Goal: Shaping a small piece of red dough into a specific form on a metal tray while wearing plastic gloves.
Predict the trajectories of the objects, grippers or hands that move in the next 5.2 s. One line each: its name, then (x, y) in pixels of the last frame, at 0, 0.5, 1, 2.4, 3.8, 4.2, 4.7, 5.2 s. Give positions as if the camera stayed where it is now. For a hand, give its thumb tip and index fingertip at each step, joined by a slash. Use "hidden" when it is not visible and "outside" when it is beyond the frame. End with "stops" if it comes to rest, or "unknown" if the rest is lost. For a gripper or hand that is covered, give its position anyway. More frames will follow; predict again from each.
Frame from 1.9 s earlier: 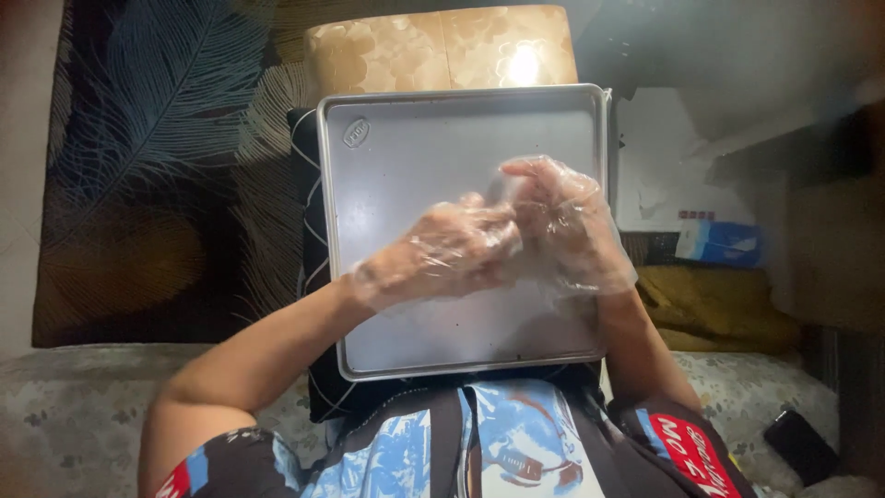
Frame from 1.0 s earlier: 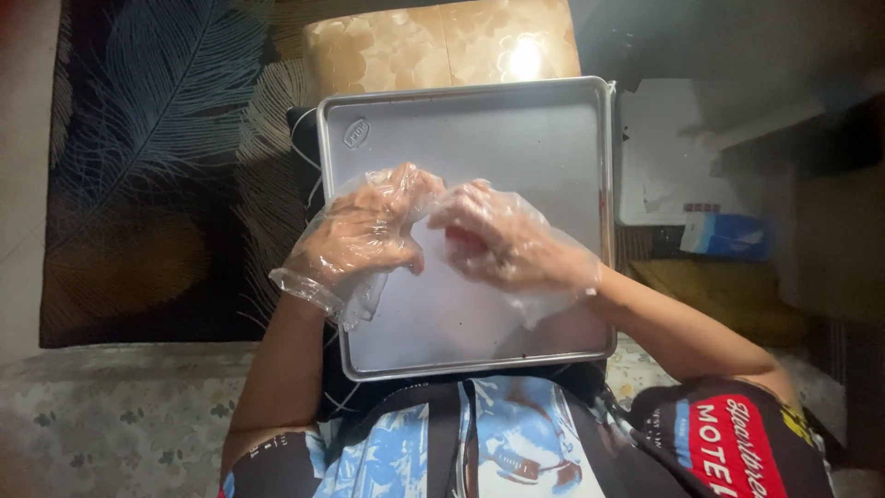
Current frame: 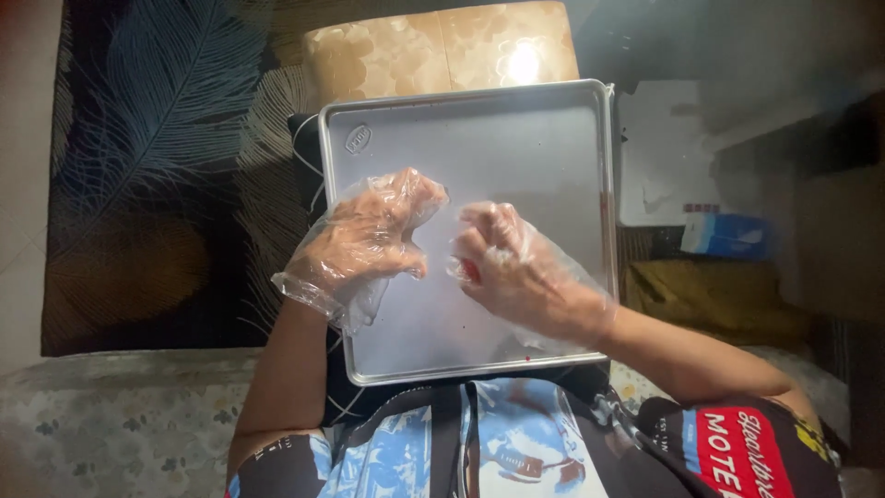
small piece of red dough: (474, 266) (464, 243) (439, 253) (465, 267) hidden (459, 263) (456, 262) (450, 237)
left hand: (438, 280)/(438, 203) (442, 274)/(437, 203) (378, 247)/(388, 220) (422, 270)/(432, 205) (413, 262)/(440, 197) (416, 274)/(442, 190) (421, 281)/(442, 191) (421, 282)/(442, 193)
right hand: (456, 264)/(467, 258) (438, 251)/(449, 242) (436, 240)/(398, 261) (436, 284)/(448, 260) (399, 281)/(405, 241) (438, 298)/(439, 271) (440, 265)/(450, 257) (428, 284)/(431, 248)

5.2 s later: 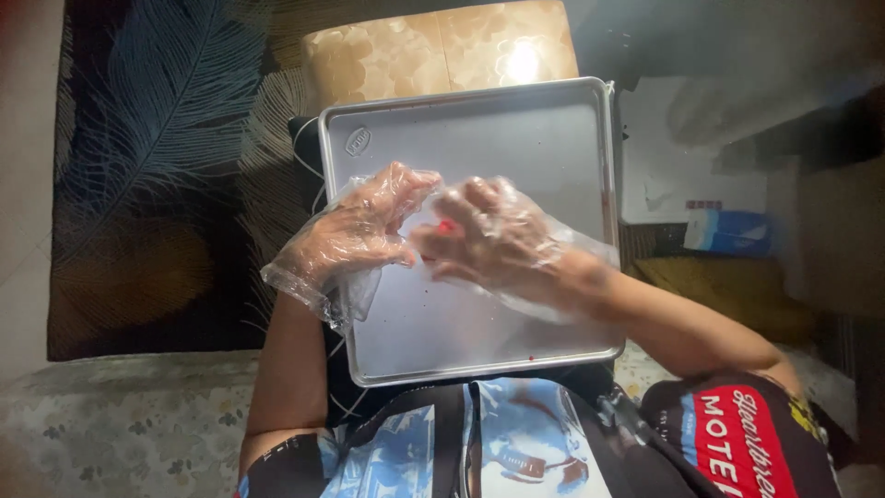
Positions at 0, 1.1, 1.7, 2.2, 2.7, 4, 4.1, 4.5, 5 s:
small piece of red dough: (451, 235) (448, 266) (455, 253) (462, 238) hidden (450, 240) (457, 227) (459, 231) (461, 235)
left hand: (422, 281)/(442, 192) (420, 276)/(441, 192) (430, 267)/(439, 189) (427, 265)/(441, 191) (423, 267)/(441, 188) (423, 273)/(438, 188) (423, 274)/(439, 189) (421, 259)/(438, 191) (426, 269)/(439, 190)
right hand: (429, 283)/(432, 246) (441, 285)/(433, 254) (414, 298)/(412, 256) (442, 252)/(425, 249) (425, 265)/(441, 255) (440, 267)/(435, 254) (452, 265)/(428, 243) (419, 257)/(438, 250) (431, 260)/(434, 245)

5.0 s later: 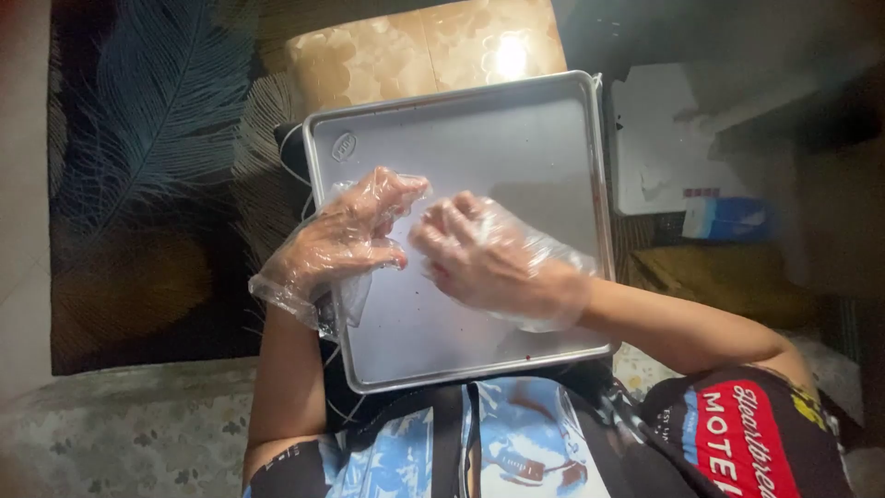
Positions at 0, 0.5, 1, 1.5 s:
left hand: (415, 275)/(427, 194) (421, 276)/(429, 195) (413, 276)/(426, 193) (399, 263)/(423, 195)
right hand: (421, 265)/(422, 250) (405, 268)/(430, 260) (428, 286)/(423, 273) (423, 267)/(397, 225)

